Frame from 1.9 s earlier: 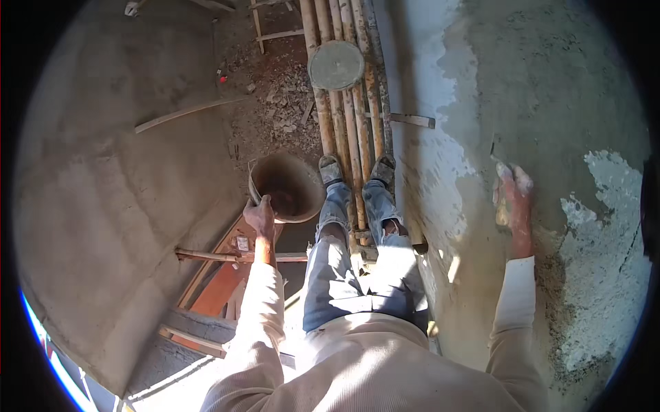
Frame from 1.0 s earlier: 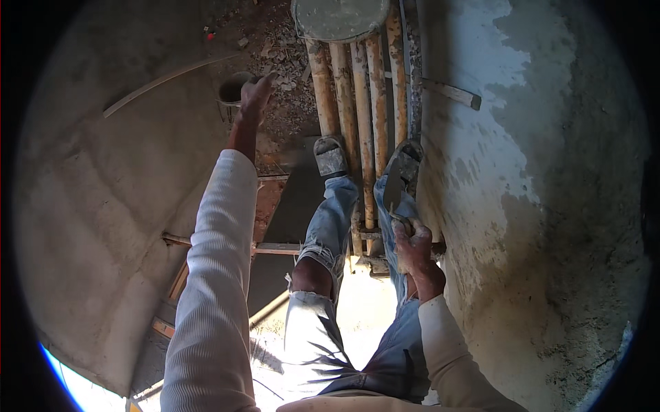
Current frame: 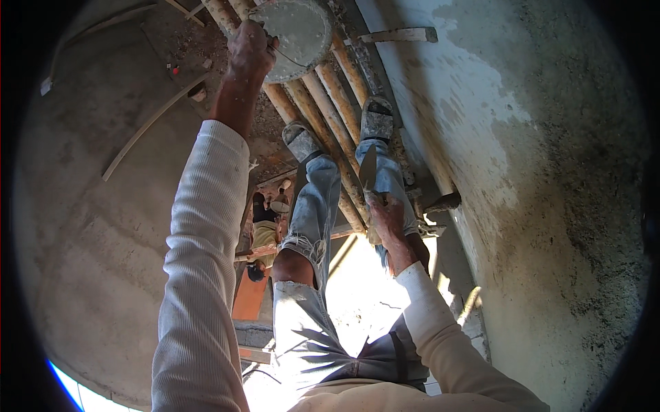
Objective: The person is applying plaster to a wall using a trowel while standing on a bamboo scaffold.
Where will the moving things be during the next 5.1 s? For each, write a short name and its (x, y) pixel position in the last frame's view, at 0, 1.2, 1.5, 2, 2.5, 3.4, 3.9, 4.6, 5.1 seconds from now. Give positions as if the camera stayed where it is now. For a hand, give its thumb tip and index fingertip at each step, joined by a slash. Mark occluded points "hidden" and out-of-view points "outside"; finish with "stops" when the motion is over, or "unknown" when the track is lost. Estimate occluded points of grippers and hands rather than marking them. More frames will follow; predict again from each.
pointed steel trowel: (368, 179) (349, 67) (361, 66) (353, 70) (390, 87) (580, 288) (465, 290) (408, 315) (413, 147)
bucket of wet plaster: (291, 38) (339, 54) stops
left hand: (253, 24)/(257, 27) (289, 105)/(291, 106) (290, 185)/(295, 185) (311, 177)/(318, 178) (295, 206)/(300, 205) (215, 196)/(221, 187) (244, 227)/(250, 216) (203, 205)/(207, 196) (271, 247)/(260, 235)
right hand: (370, 198)/(372, 203) (361, 85)/(371, 74) (371, 89)/(388, 78) (368, 95)/(381, 86) (404, 127)/(418, 116) (566, 324)/(560, 311) (460, 311)/(456, 311) (403, 332)/(397, 333) (416, 190)/(427, 173)

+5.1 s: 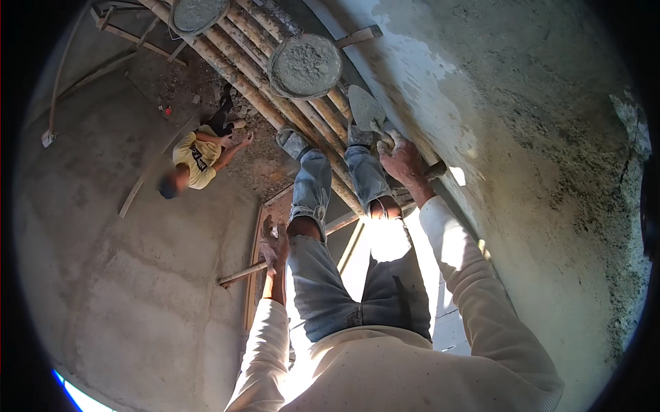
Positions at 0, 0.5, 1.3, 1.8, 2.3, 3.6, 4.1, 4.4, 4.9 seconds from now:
pointed steel trowel: (370, 116) (313, 64) (312, 204) hidden (343, 51) hidden (321, 64) (321, 72) (257, 161)
left hand: (282, 223)/(271, 218) (297, 225)/(283, 225) (277, 201)/(274, 196) (278, 244)/(278, 239) (306, 290)/(307, 288) (301, 273)/(300, 270) (330, 324)/(334, 321) (329, 322)/(335, 319) (291, 257)/(296, 256)
right hand: (381, 147)/(389, 134) (323, 74)/(325, 63) (408, 244)/(415, 206) unknown

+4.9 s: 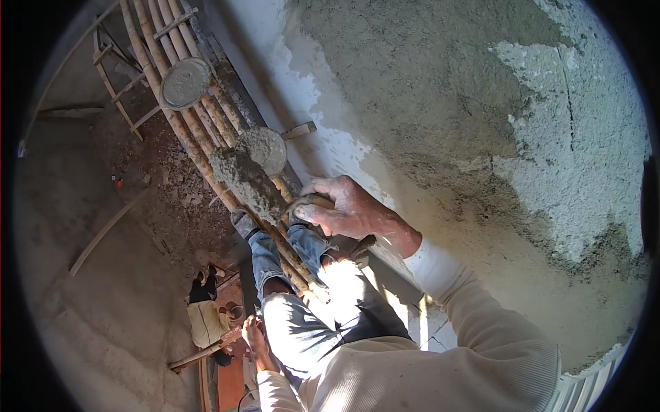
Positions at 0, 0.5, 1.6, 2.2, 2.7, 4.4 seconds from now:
pointed steel trowel: (262, 194) (405, 176) (247, 182) (326, 168) (267, 160) (393, 221)
left hand: (252, 317)/(256, 317) (265, 330)/(268, 331) (253, 319)/(257, 319) (260, 280)/(253, 278) (260, 287)/(249, 286) outside
right hand: (305, 209)/(305, 203) (425, 198)/(428, 202) (285, 191)/(287, 184) (343, 180)/(348, 174) (277, 167)/(283, 163) (400, 235)/(401, 236)

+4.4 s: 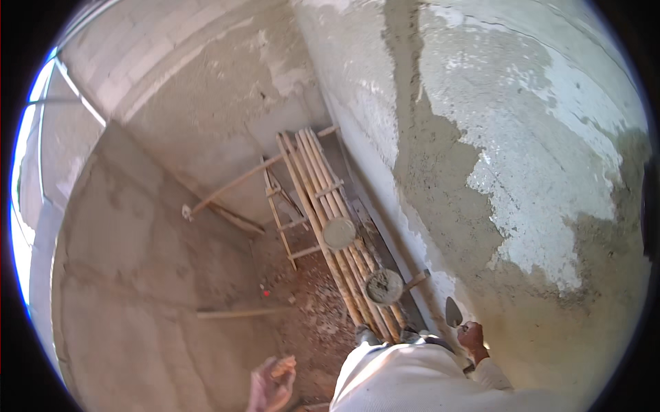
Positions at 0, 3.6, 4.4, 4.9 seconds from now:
pointed steel trowel: (455, 317) (383, 277) (382, 283) (379, 240)
left hand: (290, 369)/(291, 361) (355, 364)/(343, 362) (352, 363)/(343, 365) (328, 365)/(331, 367)
right hand: (459, 328)/(462, 330) (391, 291)/(393, 287) (385, 293)/(391, 292) (393, 250)/(400, 245)

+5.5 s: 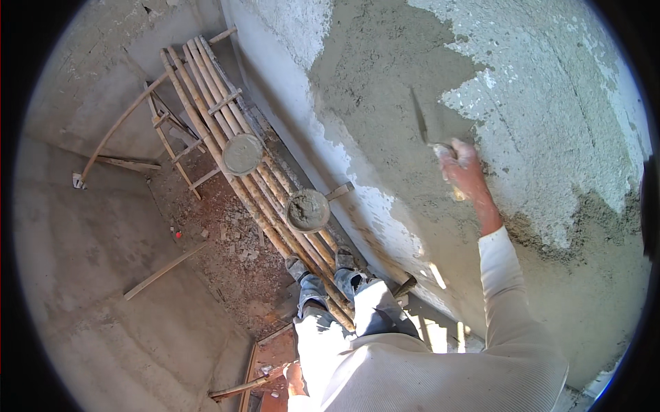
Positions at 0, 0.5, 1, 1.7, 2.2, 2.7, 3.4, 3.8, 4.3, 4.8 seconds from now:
pointed steel trowel: (423, 126) (408, 101) (352, 130) (377, 77) (452, 106) (369, 210) (387, 159) (444, 178) (325, 250) (359, 229)
left hand: (291, 354)/(293, 355) (269, 338)/(270, 337) (283, 347)/(285, 345) (293, 354)/(295, 354) (287, 341)/(290, 341) (269, 312)/(271, 309) (275, 347)/(279, 344) (280, 338)/(281, 337) (282, 326)/(282, 325) (301, 330)/(297, 329)
right hand: (439, 150)/(438, 150) (423, 113)/(433, 103) (382, 147)/(389, 141) (388, 93)/(397, 89) (463, 131)/(473, 124) (401, 213)/(405, 219) (394, 172)/(401, 171) (450, 204)/(457, 200) (351, 258)/(349, 252) (371, 236)/(379, 234)

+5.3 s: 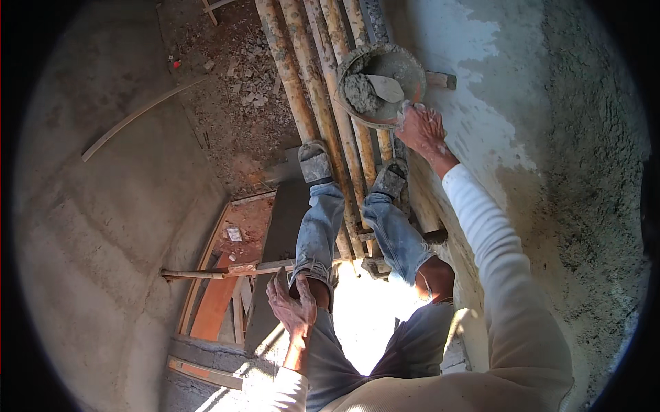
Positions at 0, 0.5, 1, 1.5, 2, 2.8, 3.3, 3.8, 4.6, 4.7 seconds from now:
pointed steel trowel: (388, 91) (389, 100) (633, 238) hidden (497, 185) (441, 99) hidden hidden (438, 153) (443, 111)
left hand: (298, 280)/(277, 275) (299, 269)/(277, 262) (300, 250)/(291, 236) (249, 265)/(254, 267) (291, 269)/(288, 265) (303, 260)/(283, 253) (271, 229)/(265, 210) (248, 272)/(251, 279) (282, 270)/(272, 258) (297, 278)/(284, 266)
right hand: (400, 119)/(407, 108) (400, 121)/(402, 120) (606, 296)/(608, 271) unknown

